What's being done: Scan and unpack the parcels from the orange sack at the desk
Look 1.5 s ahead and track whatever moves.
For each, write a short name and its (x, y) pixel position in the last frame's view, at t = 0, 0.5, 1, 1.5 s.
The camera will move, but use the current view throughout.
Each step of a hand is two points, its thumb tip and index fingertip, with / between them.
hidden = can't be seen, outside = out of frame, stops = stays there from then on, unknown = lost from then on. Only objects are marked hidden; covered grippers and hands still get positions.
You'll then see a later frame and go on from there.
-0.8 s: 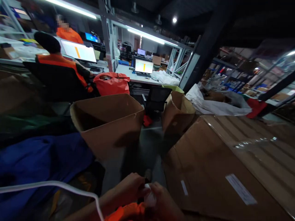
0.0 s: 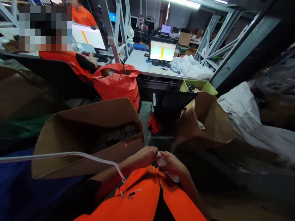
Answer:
clear plastic bottle with white cap: (161, 160) (179, 111) (174, 83) (152, 60)
left hand: (160, 155)/(156, 156) (173, 108)/(178, 109) (153, 74)/(153, 75) (134, 62)/(135, 67)
right hand: (161, 169)/(156, 157) (178, 116)/(172, 113) (174, 83)/(170, 82) (151, 59)/(153, 60)

